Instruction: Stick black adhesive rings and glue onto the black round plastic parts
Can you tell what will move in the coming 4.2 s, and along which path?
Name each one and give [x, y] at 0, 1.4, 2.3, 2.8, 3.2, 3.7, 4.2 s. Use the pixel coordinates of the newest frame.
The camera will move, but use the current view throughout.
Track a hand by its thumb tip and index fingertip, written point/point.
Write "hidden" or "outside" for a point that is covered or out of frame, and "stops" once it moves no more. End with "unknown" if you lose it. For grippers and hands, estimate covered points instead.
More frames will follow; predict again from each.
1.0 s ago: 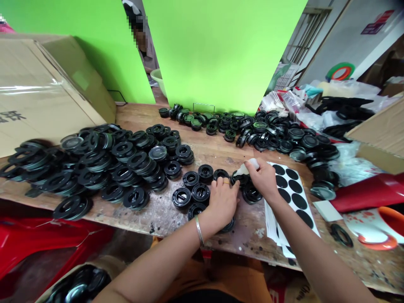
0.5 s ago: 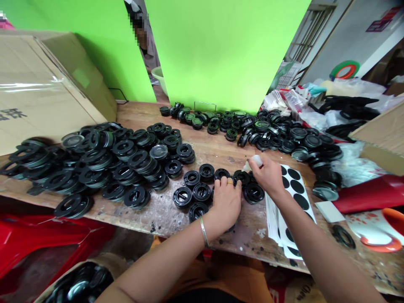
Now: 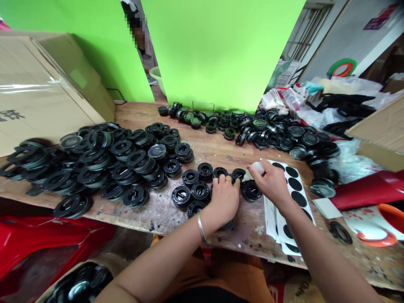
small white glue bottle: [254, 171] [277, 206] [272, 220] [254, 210] [255, 218] [239, 218] [250, 214]
left hand: [239, 192]/[238, 180] [194, 218]/[198, 208] [210, 228]/[212, 213] [227, 234]/[222, 207] [228, 233]/[222, 210] [229, 232]/[222, 210] [225, 237]/[218, 205]
right hand: [250, 167]/[261, 175] [281, 196]/[287, 210] [282, 214]/[281, 227] [256, 207]/[258, 216] [250, 216]/[261, 228] [235, 216]/[244, 226] [255, 207]/[257, 215]

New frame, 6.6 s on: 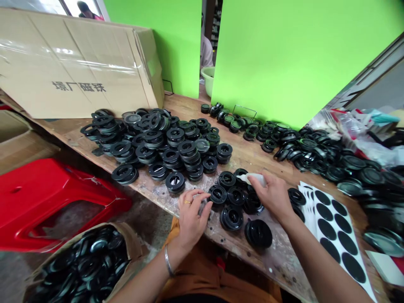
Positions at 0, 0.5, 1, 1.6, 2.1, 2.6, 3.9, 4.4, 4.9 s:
small white glue bottle: [253, 179] [255, 182] [273, 183] [336, 228] outside outside outside stops
stack of white square papers: [386, 267] [386, 267] [386, 267] [386, 267] [386, 267] [386, 267] [386, 267] [374, 257] [381, 265]
thin white adhesive ring: hidden hidden hidden hidden hidden hidden [390, 257] [381, 259] hidden
left hand: [208, 202]/[209, 196] [208, 203]/[209, 196] [209, 202]/[210, 196] [211, 199]/[209, 190] [213, 197]/[210, 187] [215, 197]/[211, 188] [214, 199]/[211, 191] [211, 203]/[212, 198] [249, 238]/[255, 228]
right hand: [251, 177]/[256, 184] [251, 178]/[257, 186] [278, 179]/[278, 185] [335, 238]/[325, 223] unknown

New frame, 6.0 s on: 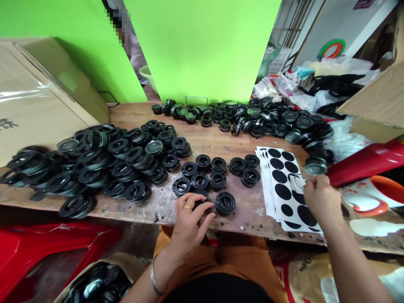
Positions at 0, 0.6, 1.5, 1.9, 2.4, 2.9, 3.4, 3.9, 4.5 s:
stack of white square papers: [298, 183] [299, 185] [299, 185] [305, 183] [307, 182] [302, 181] [310, 188] [310, 188] [305, 186]
thin white adhesive ring: [297, 184] [226, 203] stops
thin white adhesive ring: hidden hidden hidden hidden [306, 182] [303, 182] [263, 172] [253, 175] [252, 174]
left hand: [210, 213]/[213, 205] [212, 216]/[214, 201] [212, 216]/[218, 204] [213, 213]/[218, 202] [215, 205]/[219, 196] [237, 195]/[237, 187] [243, 192]/[244, 174] [246, 192]/[247, 176] [242, 197]/[246, 178]
right hand: [312, 181]/[314, 180] [230, 194]/[231, 197] [251, 190]/[251, 193] [303, 189]/[308, 187] unknown

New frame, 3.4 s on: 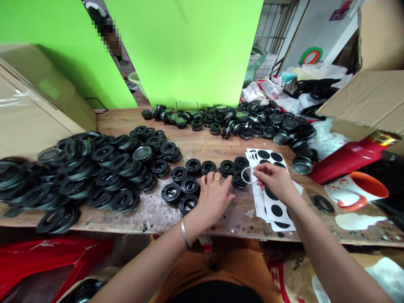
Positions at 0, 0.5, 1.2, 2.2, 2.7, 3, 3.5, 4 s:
thin white adhesive ring: [249, 175] [241, 177] stops
thin white adhesive ring: hidden hidden hidden [295, 189] [293, 188] [297, 184] [278, 185] [244, 158]
left hand: [233, 195]/[233, 177] [236, 196]/[236, 179] [231, 201]/[234, 181] [226, 195]/[229, 180] [227, 191]/[230, 176] [231, 185]/[232, 172] [230, 180]/[231, 167] [236, 176]/[234, 164]
right hand: [254, 171]/[256, 171] [248, 173]/[246, 177] [289, 188]/[290, 182] [365, 232]/[365, 235] [292, 193]/[294, 193] [299, 190]/[296, 184] [277, 177]/[279, 179] [242, 153]/[246, 153]

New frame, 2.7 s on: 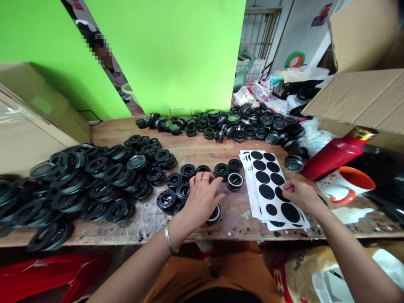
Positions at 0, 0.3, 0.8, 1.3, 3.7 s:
thin white adhesive ring: [286, 187] [290, 183] [270, 185] [236, 161] [233, 164]
left hand: [221, 194]/[223, 179] [224, 188]/[225, 175] [224, 184]/[224, 171] [229, 179]/[227, 167] [210, 209]/[214, 197]
right hand: [286, 192]/[287, 192] [291, 188]/[288, 183] [269, 178]/[271, 179] [235, 156]/[238, 156] [283, 201]/[289, 202]

